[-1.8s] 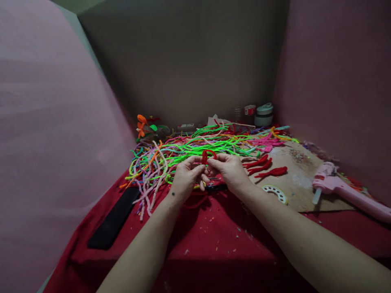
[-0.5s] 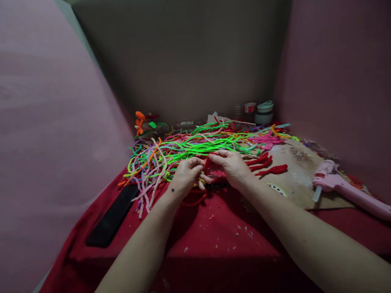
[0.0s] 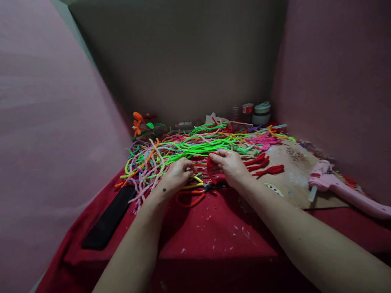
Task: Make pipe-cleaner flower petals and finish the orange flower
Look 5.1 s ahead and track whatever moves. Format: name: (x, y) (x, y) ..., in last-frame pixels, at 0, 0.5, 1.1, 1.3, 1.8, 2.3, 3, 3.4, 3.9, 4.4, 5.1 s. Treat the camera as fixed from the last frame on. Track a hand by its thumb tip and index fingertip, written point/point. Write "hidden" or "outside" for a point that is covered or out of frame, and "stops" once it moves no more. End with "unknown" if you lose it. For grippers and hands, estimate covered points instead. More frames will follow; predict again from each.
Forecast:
red pipe-cleaner petal: (209, 164) (206, 165) (203, 158) (200, 162) (202, 165) (201, 164) (200, 166) (200, 166) (198, 168) (199, 164) (200, 162)
left hand: (197, 171)/(198, 173) (209, 171)/(208, 173) (207, 167)/(201, 167) (202, 162)/(200, 158) (202, 163)/(201, 165) (199, 162)/(199, 161) (199, 162)/(198, 167) (200, 161)/(197, 167) (201, 162)/(193, 168) (198, 159)/(195, 165) (199, 167)/(198, 168)
right hand: (209, 155)/(213, 160) (207, 158)/(211, 162) (203, 163)/(203, 169) (202, 168)/(202, 176) (198, 174)/(197, 180) (196, 170)/(200, 182) (199, 173)/(199, 178) (199, 173)/(203, 177) (198, 175)/(202, 180) (199, 172)/(205, 176) (201, 170)/(203, 173)

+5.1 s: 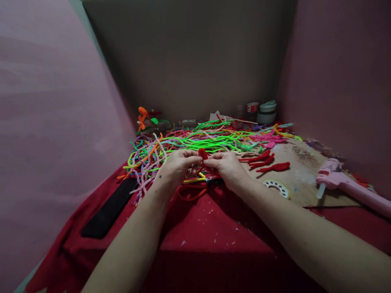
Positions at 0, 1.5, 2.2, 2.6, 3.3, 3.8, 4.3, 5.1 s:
left hand: (202, 159)/(201, 161) (201, 167)/(203, 163) (201, 166)/(201, 162) (201, 166)/(201, 163) (205, 167)/(205, 161) (206, 157)/(201, 159) stops

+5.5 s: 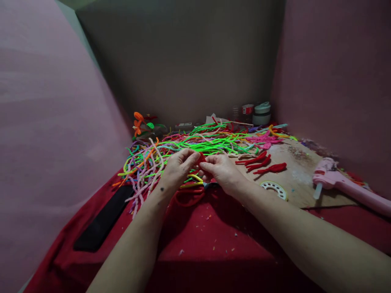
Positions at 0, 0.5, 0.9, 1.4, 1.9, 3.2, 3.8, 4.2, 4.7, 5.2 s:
red pipe-cleaner petal: (202, 160) (209, 153) (210, 152) (208, 154) (201, 160) (199, 164) (202, 163) (210, 158) (210, 153) (206, 156)
left hand: (201, 157)/(201, 162) (193, 150)/(193, 157) (210, 161)/(209, 168) (203, 160)/(200, 156) (200, 165)/(204, 162) (201, 159)/(198, 163) (201, 158)/(201, 161) (203, 163)/(201, 168) (211, 162)/(208, 164) (207, 162)/(203, 167)
right hand: (199, 163)/(202, 169) (205, 156)/(204, 158) (204, 154)/(206, 158) (205, 156)/(206, 161) (196, 168)/(201, 177) (197, 172)/(203, 179) (201, 168)/(206, 174) (204, 159)/(207, 163) (205, 156)/(207, 156) (208, 154)/(211, 156)

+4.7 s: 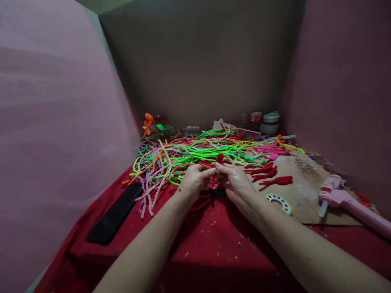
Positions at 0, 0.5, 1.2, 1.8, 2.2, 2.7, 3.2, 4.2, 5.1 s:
red pipe-cleaner petal: (219, 161) (214, 164) (212, 164) (212, 165) (212, 167) (214, 167) stops
left hand: (219, 170)/(216, 171) (215, 170)/(211, 174) (213, 170)/(211, 171) (215, 171)/(213, 173) (215, 171)/(214, 174) (217, 171)/(210, 175) (215, 168)/(211, 173) (212, 165)/(210, 170) (211, 165)/(208, 170)

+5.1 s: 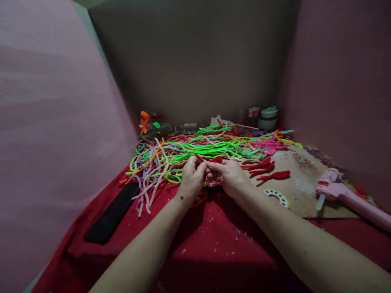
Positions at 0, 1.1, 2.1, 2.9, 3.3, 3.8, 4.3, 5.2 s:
red pipe-cleaner petal: (211, 160) (214, 161) (214, 161) (213, 159) (210, 164) (212, 162) (211, 145) (270, 170)
left hand: (207, 162)/(204, 166) (210, 167)/(210, 167) (208, 170)/(206, 173) (209, 168)/(210, 171) (211, 169)/(208, 179) (214, 170)/(209, 180) (212, 153)/(207, 161) (217, 127)/(217, 129)
right hand: (207, 164)/(207, 165) (210, 165)/(211, 168) (211, 165)/(212, 171) (213, 161)/(213, 168) (211, 158)/(209, 165) (208, 162)/(211, 170) (195, 186)/(198, 194) (185, 200)/(187, 204)

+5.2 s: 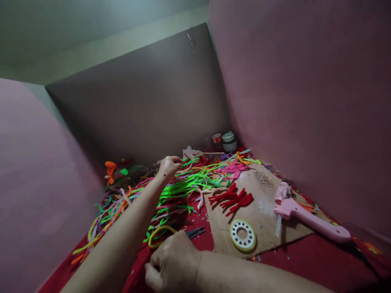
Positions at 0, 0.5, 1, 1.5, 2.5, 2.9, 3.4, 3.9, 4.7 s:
long red pipe cleaner: hidden hidden (212, 159) (202, 111) (171, 212) (162, 206) (151, 213) (145, 221) (153, 208)
left hand: (184, 165)/(185, 165) (210, 159)/(208, 156) (213, 156)/(212, 155) (208, 113)/(208, 113) (157, 205)/(160, 203) (167, 210)/(170, 207) (152, 207)/(158, 210) (144, 205)/(149, 214) (163, 211)/(162, 215)

